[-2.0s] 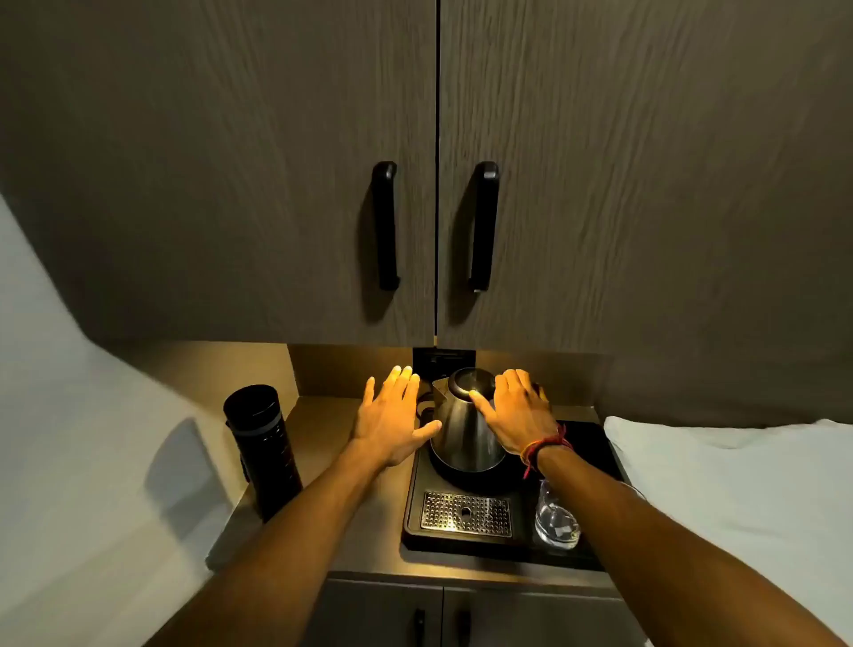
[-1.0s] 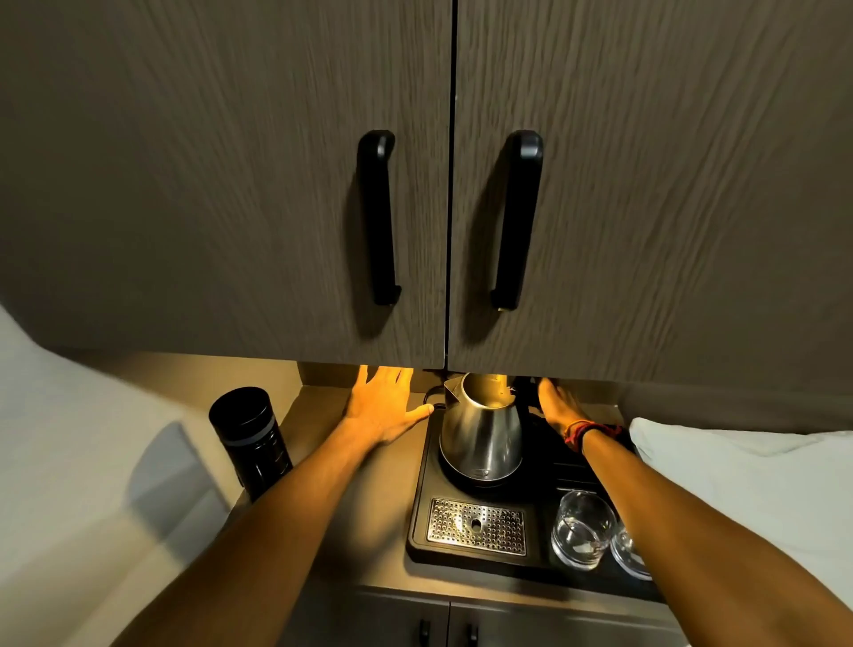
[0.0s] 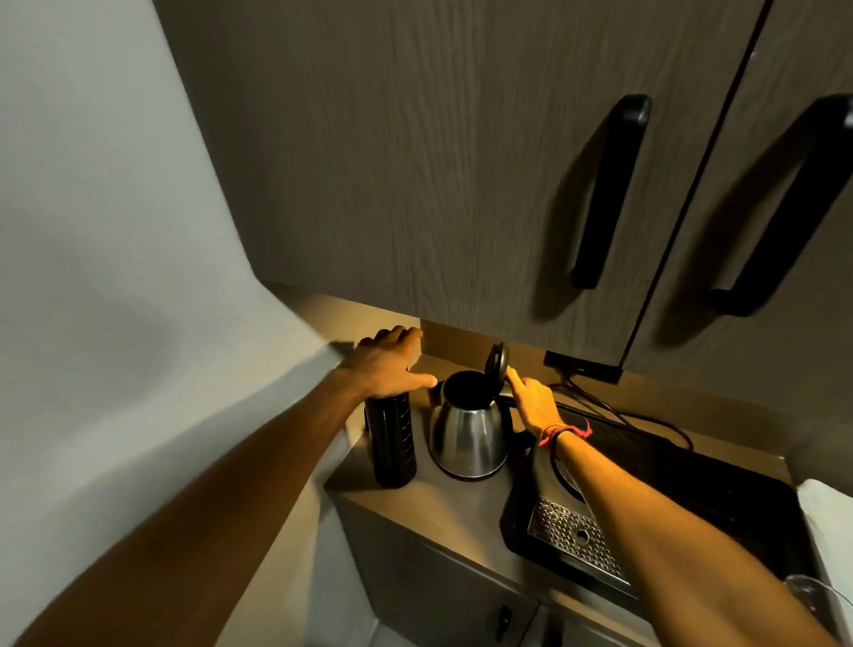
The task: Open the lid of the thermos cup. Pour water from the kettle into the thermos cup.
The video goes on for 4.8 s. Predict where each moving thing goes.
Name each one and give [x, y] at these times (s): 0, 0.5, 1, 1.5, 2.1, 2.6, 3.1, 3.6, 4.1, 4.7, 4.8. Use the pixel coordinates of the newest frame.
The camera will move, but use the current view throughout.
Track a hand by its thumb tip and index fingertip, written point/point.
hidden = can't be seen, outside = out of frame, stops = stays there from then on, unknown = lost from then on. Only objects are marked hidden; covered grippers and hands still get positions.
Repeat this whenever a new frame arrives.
black thermos cup: [391, 430] [391, 430] [391, 430] [391, 430] [385, 424] [403, 427] [415, 410] [410, 407] stops
round black thermos lid: [386, 360] [386, 360] [466, 489] [460, 502] [452, 501] stops
left hand: [431, 380]/[418, 331] [411, 369]/[394, 336] [485, 511]/[468, 468] [473, 523]/[460, 472] [414, 419]/[376, 388] [436, 427]/[409, 389] [447, 412]/[416, 375] [448, 412]/[411, 370] [434, 413]/[406, 366] stops
right hand: [508, 378]/[507, 382] [507, 369]/[520, 346] [510, 371]/[527, 348] [510, 376]/[528, 355] [510, 380]/[526, 356] [510, 382]/[525, 357] [510, 372]/[532, 355] stops

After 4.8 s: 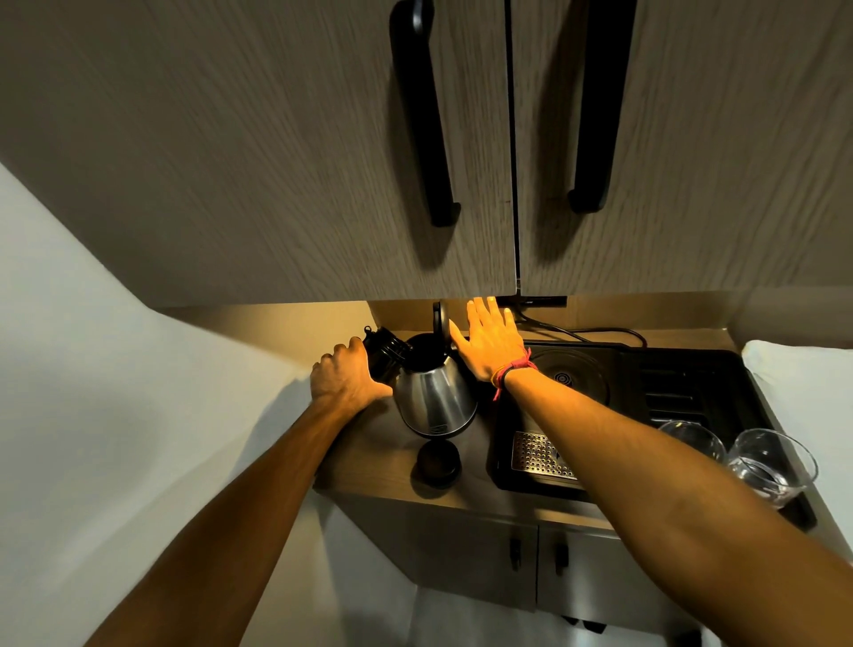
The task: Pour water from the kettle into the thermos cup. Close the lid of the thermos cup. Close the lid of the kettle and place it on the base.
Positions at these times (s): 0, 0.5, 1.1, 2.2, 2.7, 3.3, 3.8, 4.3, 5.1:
stainless steel electric kettle: [435, 388] [435, 388] [435, 388] [435, 388] [435, 388] [435, 388] [435, 388] [439, 383] [510, 346]
black thermos cup: [359, 388] [367, 391] [343, 409] [335, 405] stops
round black thermos lid: [439, 462] [439, 462] [439, 462] [439, 462] [439, 462] [380, 391] [310, 353] [315, 358] [315, 358]
left hand: [389, 389]/[353, 352] [404, 379]/[365, 353] [365, 400]/[329, 378] [429, 387]/[403, 335] [406, 420]/[394, 363] [368, 486]/[364, 445] [346, 471]/[329, 437] [432, 388]/[406, 352] [539, 325]/[496, 306]
right hand: [451, 324]/[474, 302] [454, 328]/[474, 304] [460, 345]/[457, 317] [423, 359]/[423, 330] [430, 439]/[419, 398] [363, 406]/[359, 361] [294, 380]/[282, 344] [433, 351]/[442, 336] [559, 311]/[556, 316]

